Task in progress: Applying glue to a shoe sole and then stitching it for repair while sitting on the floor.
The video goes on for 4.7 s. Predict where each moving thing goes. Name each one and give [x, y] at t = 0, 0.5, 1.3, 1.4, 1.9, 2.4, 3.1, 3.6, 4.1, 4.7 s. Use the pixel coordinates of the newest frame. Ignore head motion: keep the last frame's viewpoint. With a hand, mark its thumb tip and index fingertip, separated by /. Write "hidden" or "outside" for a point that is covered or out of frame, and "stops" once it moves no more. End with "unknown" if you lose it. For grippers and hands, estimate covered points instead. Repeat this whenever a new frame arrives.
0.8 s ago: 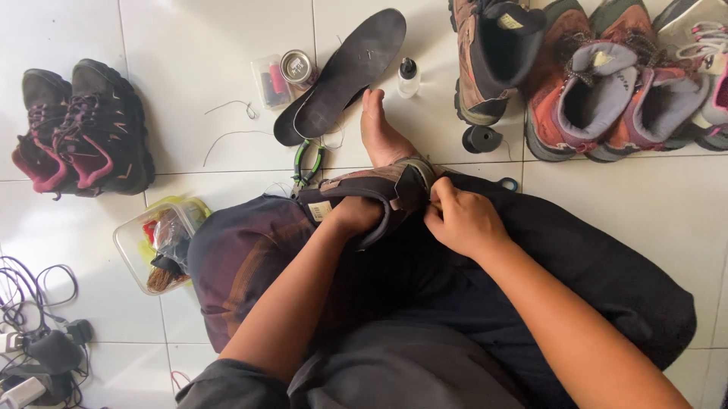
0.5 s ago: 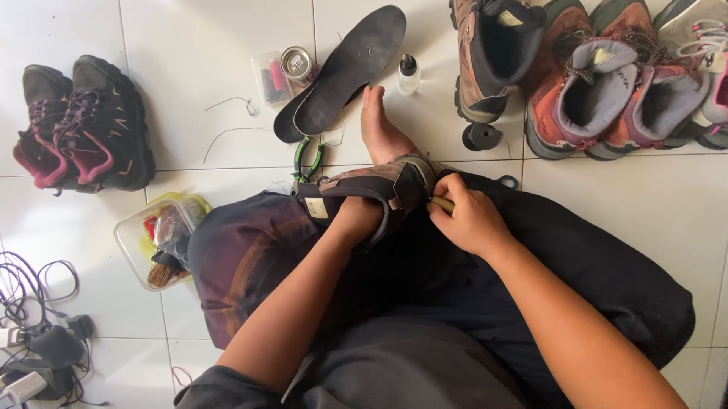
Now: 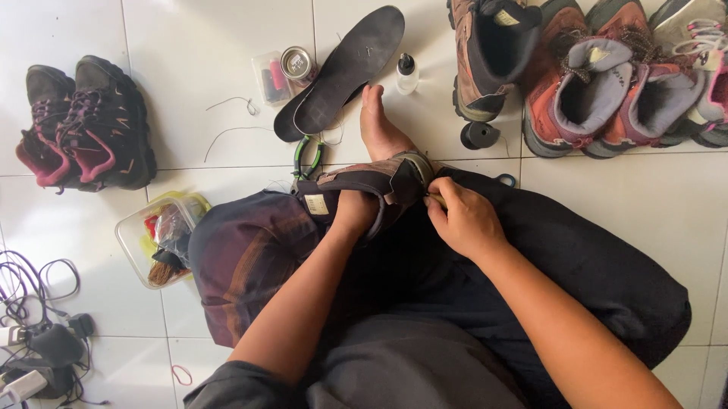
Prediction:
wooden-handled stitching awl: [438, 200] [450, 201] [457, 210] [457, 210] [457, 210] [457, 210] [457, 210] [452, 206] stops
thin dark stitching thread: hidden hidden [366, 227] [367, 229] [393, 231] [393, 230] [326, 220] hidden hidden hidden
left hand: [391, 194]/[385, 197] [354, 208]/[355, 212] [352, 217]/[353, 228] [343, 211]/[347, 223] [336, 218]/[337, 227] [403, 252]/[400, 216] [207, 169]/[221, 183] [273, 206]/[288, 191] [392, 193]/[393, 194] [401, 197]/[397, 198]
right hand: [429, 201]/[435, 190] [430, 195]/[435, 181] [381, 230]/[381, 228] [391, 230]/[391, 230] [420, 227]/[418, 227] [401, 232]/[401, 234] [410, 237]/[409, 243] [447, 210]/[447, 188] [437, 206]/[443, 199] [435, 203]/[440, 196]

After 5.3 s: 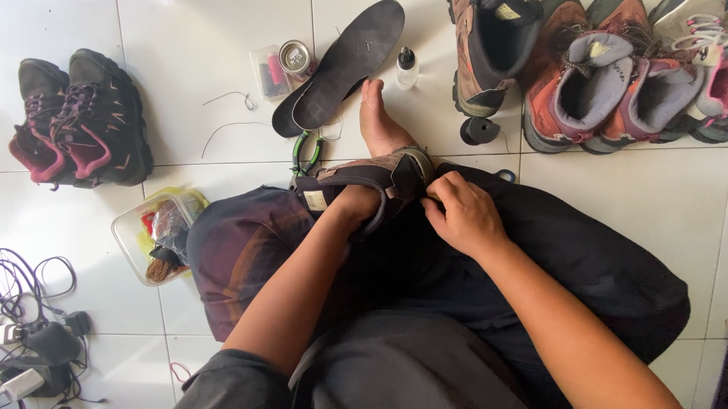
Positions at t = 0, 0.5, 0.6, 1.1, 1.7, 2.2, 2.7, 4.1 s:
left hand: [399, 190]/[393, 193] [387, 196]/[383, 189] [388, 196]/[383, 190] [394, 195]/[387, 194] [395, 191]/[387, 196] [379, 206]/[376, 199] [383, 197]/[380, 200] [389, 194]/[386, 200]
right hand: [428, 199]/[432, 190] [429, 198]/[431, 187] [428, 200]/[431, 190] [434, 199]/[435, 193] [429, 200]/[432, 194] [426, 201]/[430, 193] [433, 197]/[436, 201] [433, 205]/[431, 205]

